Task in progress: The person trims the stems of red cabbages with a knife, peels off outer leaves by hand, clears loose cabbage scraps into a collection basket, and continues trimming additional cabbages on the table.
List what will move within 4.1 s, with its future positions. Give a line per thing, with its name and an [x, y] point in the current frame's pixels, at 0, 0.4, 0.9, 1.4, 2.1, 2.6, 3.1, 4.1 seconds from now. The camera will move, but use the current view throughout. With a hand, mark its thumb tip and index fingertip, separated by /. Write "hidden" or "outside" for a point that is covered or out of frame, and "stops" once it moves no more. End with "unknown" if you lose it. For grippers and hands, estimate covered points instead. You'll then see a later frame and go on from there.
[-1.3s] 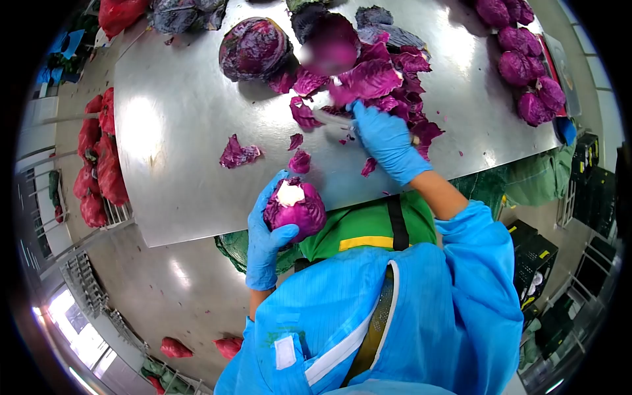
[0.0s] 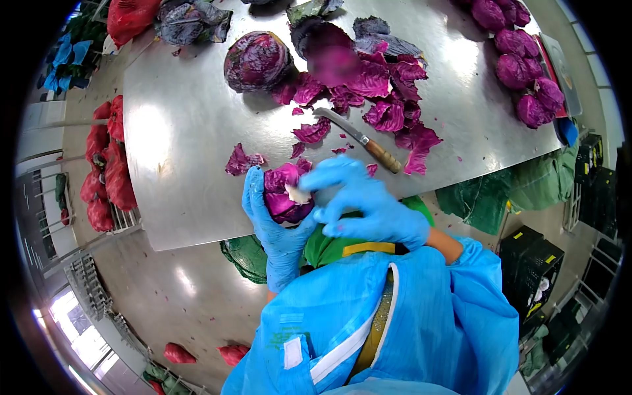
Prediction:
peeled red cabbage with white stem: [287, 193] [306, 187] [321, 183] [312, 172] [297, 182] [296, 185] [298, 200] [469, 160]
left hand: [315, 205]/[259, 174] [319, 224]/[262, 161] [334, 221]/[290, 195] [291, 190]/[277, 167] [264, 200]/[269, 173] [278, 215]/[257, 183] [255, 196]/[260, 189] [437, 135]/[443, 130]
right hand: [328, 221]/[326, 197] [331, 186]/[300, 155] [338, 181]/[311, 143] [324, 189]/[316, 129] [297, 222]/[295, 140] [305, 175]/[300, 150] [311, 183]/[296, 170] [471, 195]/[489, 116]

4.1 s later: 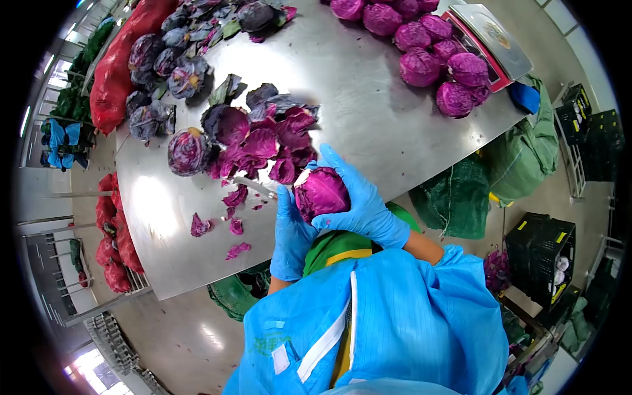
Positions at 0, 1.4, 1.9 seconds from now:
peeled red cabbage with white stem: [322, 195] [234, 227] [264, 219]
left hand: [278, 186]/[310, 172] [254, 239]/[209, 217] [277, 224]/[240, 213]
right hand: [314, 229]/[328, 146] [271, 195]/[269, 181] [282, 206]/[281, 197]

